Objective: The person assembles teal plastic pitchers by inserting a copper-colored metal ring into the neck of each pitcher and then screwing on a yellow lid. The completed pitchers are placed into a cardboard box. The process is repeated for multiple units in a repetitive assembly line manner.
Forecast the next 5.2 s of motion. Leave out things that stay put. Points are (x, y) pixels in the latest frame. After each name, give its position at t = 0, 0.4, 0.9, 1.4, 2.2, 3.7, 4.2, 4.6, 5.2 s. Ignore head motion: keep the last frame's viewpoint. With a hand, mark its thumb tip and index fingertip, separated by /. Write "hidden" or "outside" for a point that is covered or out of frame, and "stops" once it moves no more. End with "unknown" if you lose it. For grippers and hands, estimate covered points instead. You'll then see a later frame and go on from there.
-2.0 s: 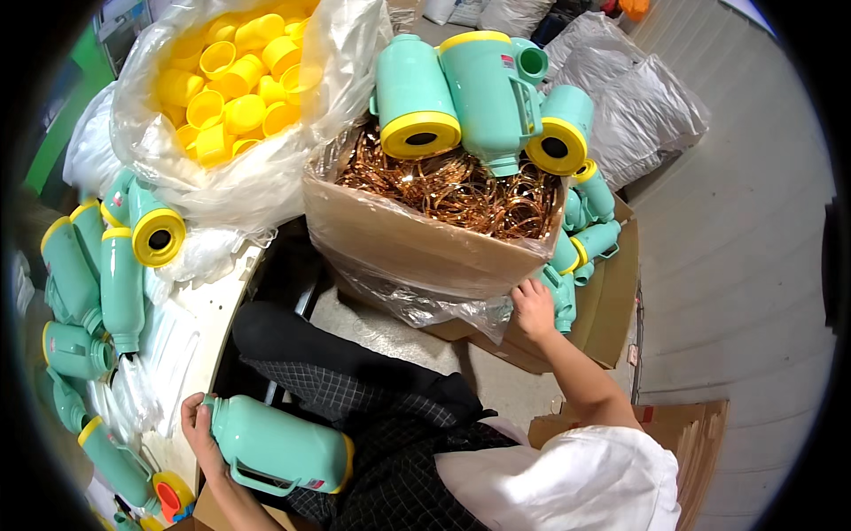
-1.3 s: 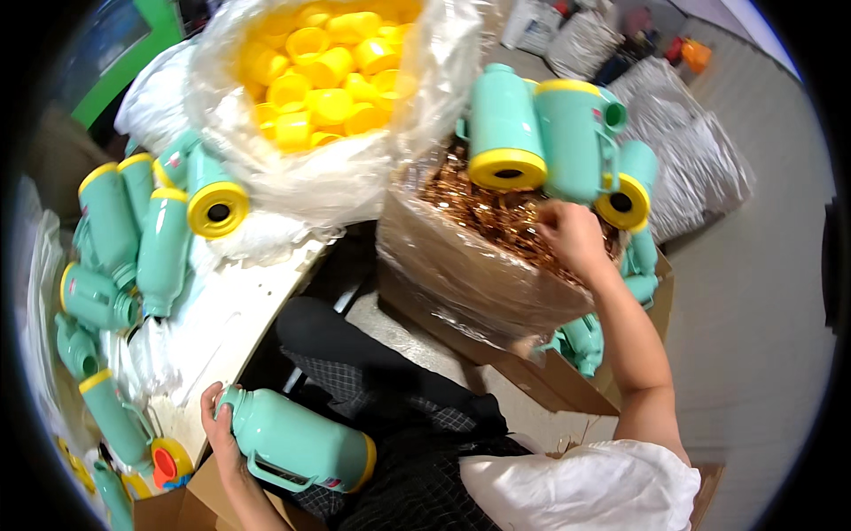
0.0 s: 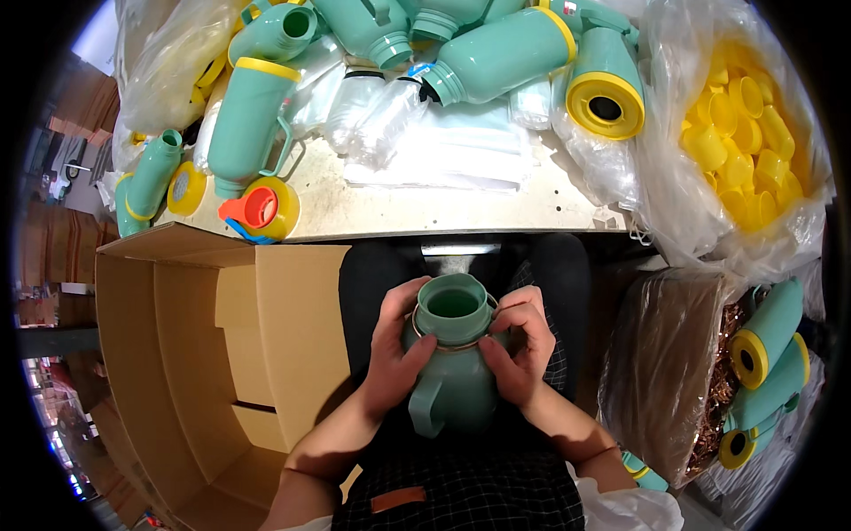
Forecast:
teal pitcher with yellow base: (455, 368) (451, 371) (447, 362) (464, 276) (403, 263) (511, 330) (384, 335) (288, 444) hidden
copper ring: (453, 344) (452, 356) (445, 352) (493, 324) (454, 349) hidden hidden hidden hidden
clear plastic bag: hidden hidden hidden hidden hidden (567, 212) (396, 305) (290, 436) hidden
left hand: (432, 336)/(427, 282) (422, 342)/(426, 291) (421, 292)/(430, 287) (404, 293)/(431, 287) (370, 308)/(371, 272) (478, 257)/(472, 248) (370, 407)/(343, 383) (273, 434)/(274, 426) (256, 384)/(239, 367)
right hand: (479, 340)/(494, 330) (487, 328)/(490, 310) (476, 286)/(468, 270) (605, 314)/(641, 259) (499, 379)/(510, 320) (599, 219)/(603, 221) (442, 418)/(440, 379) (344, 410)/(315, 376) (527, 24)/(556, 24)

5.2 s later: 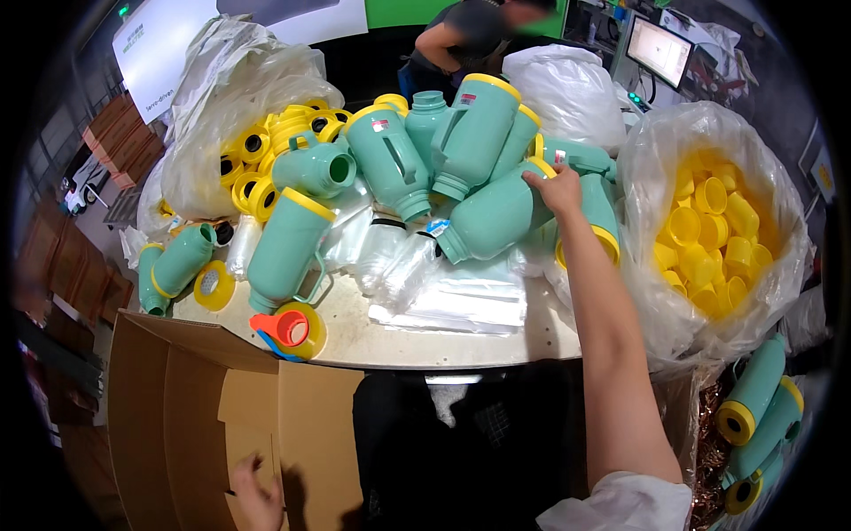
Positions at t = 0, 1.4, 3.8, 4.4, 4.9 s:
teal pitcher with yellow base: (497, 214) (453, 459) (459, 473) (463, 482) (500, 464)
copper ring: hidden hidden (455, 459) (462, 479) (503, 451)
left hand: (270, 475)/(255, 458) (449, 395)/(452, 379) (427, 454)/(422, 429) (430, 447)/(439, 431) (419, 401)/(426, 393)
right hand: (525, 179)/(548, 174) (721, 408)/(723, 405) (483, 440)/(485, 430) (481, 430)/(475, 419) (501, 448)/(520, 385)

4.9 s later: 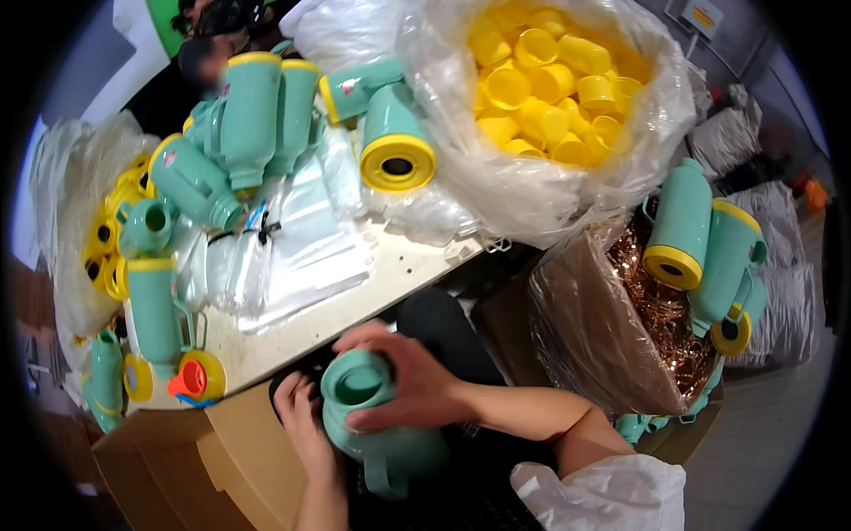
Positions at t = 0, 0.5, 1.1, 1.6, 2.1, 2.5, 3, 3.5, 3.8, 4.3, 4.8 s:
teal pitcher with yellow base: (382, 431) (345, 370) (326, 380) (425, 394) (427, 401) (427, 401) (383, 406) (241, 523) outside hidden hidden
teal pitcher with yellow base: (157, 315) (157, 315) (157, 315) (157, 315) (157, 315) (157, 315) (157, 315) (157, 315) (157, 315) (157, 315) (147, 293)
copper ring: (362, 422) (388, 416) hidden hidden hidden hidden hidden hidden hidden hidden hidden
yellow cup lid: hidden hidden (387, 453) hidden hidden hidden hidden outside outside outside hidden
clear plastic bag: hidden hidden hidden hidden (304, 260) (335, 271) (383, 363) (235, 514) outside hidden hidden
left hand: (296, 396)/(304, 383) (342, 421)/(337, 398) (318, 435)/(293, 404) (394, 420)/(372, 388) (289, 265)/(298, 271) (331, 316)/(341, 317) (358, 451)/(326, 426) outside outside (216, 395)/(195, 382) (136, 313)/(125, 306)
right hand: (358, 420)/(347, 349) (519, 139)/(540, 97) (409, 445)/(402, 418) (429, 374)/(397, 334) (378, 308)/(380, 301) (388, 313)/(386, 302) (438, 423)/(434, 405) outside (383, 462)/(365, 446) (379, 428)/(374, 419) (370, 408)/(362, 403)

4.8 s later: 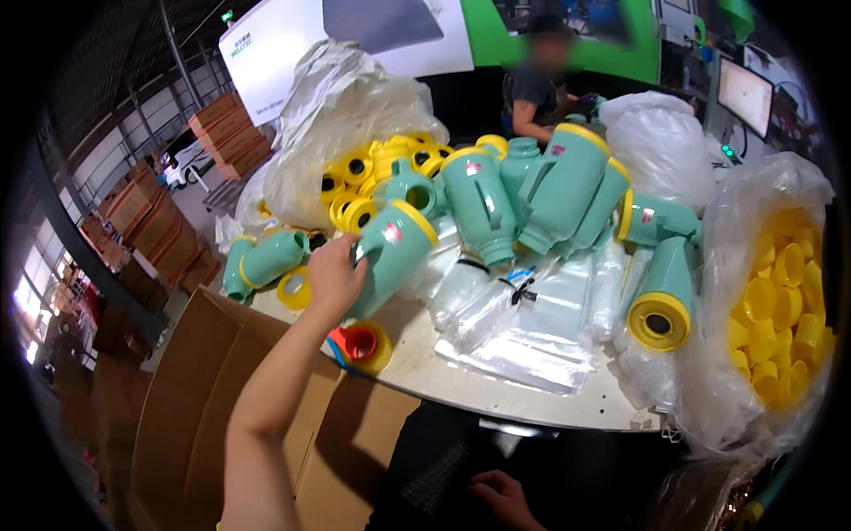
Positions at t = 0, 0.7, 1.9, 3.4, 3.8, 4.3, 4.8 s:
teal pitcher with yellow base: (386, 258) (480, 487) (480, 512) (477, 521) (471, 530) (526, 506) outside
copper ring: hidden hidden (566, 454) (484, 513) outside (523, 510) (527, 504)
left hand: (361, 262)/(356, 247) (476, 438)/(504, 425) (469, 457)/(492, 418) (460, 492)/(485, 463) (478, 480)/(503, 476) (431, 472)/(436, 458) (516, 480)/(529, 453)
right hand: (479, 483)/(473, 474) (474, 503)/(509, 450) (581, 481)/(585, 476) (521, 500)/(526, 479) (503, 478)/(498, 467) (511, 527)/(583, 475) (547, 479)/(553, 445)

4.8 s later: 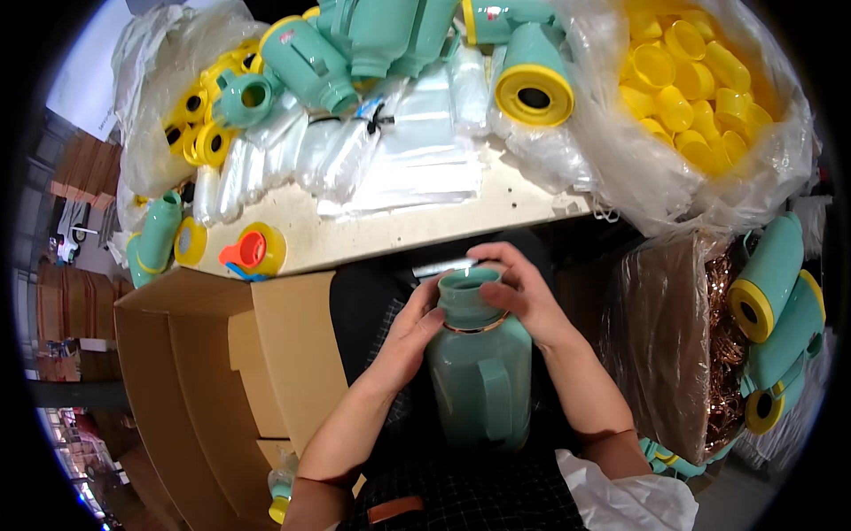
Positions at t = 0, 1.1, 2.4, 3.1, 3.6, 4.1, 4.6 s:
teal pitcher with yellow base: (480, 365) (492, 388) (398, 292) (379, 258) (377, 296) (500, 358) (485, 377)
copper ring: (473, 328) (494, 390) (444, 341) (416, 295) (421, 372) hidden hidden
yellow cup lid: hidden hidden (646, 96) (490, 340) (430, 390) (419, 381) (404, 369)
left hand: (445, 304)/(451, 272) (460, 327)/(481, 304) (386, 331)/(379, 297) (356, 310)/(347, 284) (344, 340)/(330, 299) (455, 417)/(469, 374) (403, 177)/(401, 182)
right hand: (477, 290)/(471, 253) (517, 321)/(509, 298) (639, 117)/(660, 108) (509, 367)/(494, 283) (458, 383)/(456, 363) (529, 309)/(502, 265) (512, 285)/(500, 261)

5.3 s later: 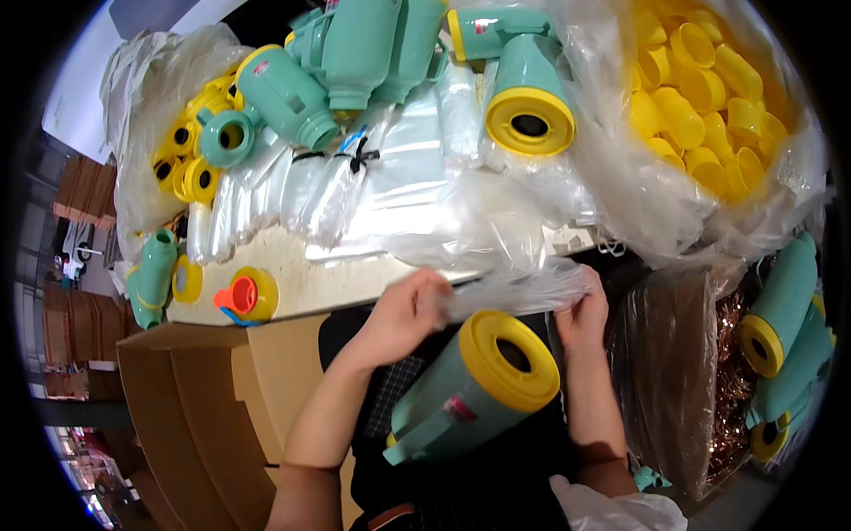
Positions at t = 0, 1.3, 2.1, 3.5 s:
teal pitcher with yellow base: (529, 97) (529, 97) (447, 358) (429, 415)
clear plastic bag: (492, 259) (271, 500) (271, 500) hidden
left hand: (441, 298)/(447, 295) (276, 502)/(259, 491) (417, 343)/(424, 319) (380, 349)/(399, 311)
right hand: (583, 268)/(580, 270) (511, 232)/(514, 197) (439, 361)/(470, 296) (769, 378)/(764, 378)

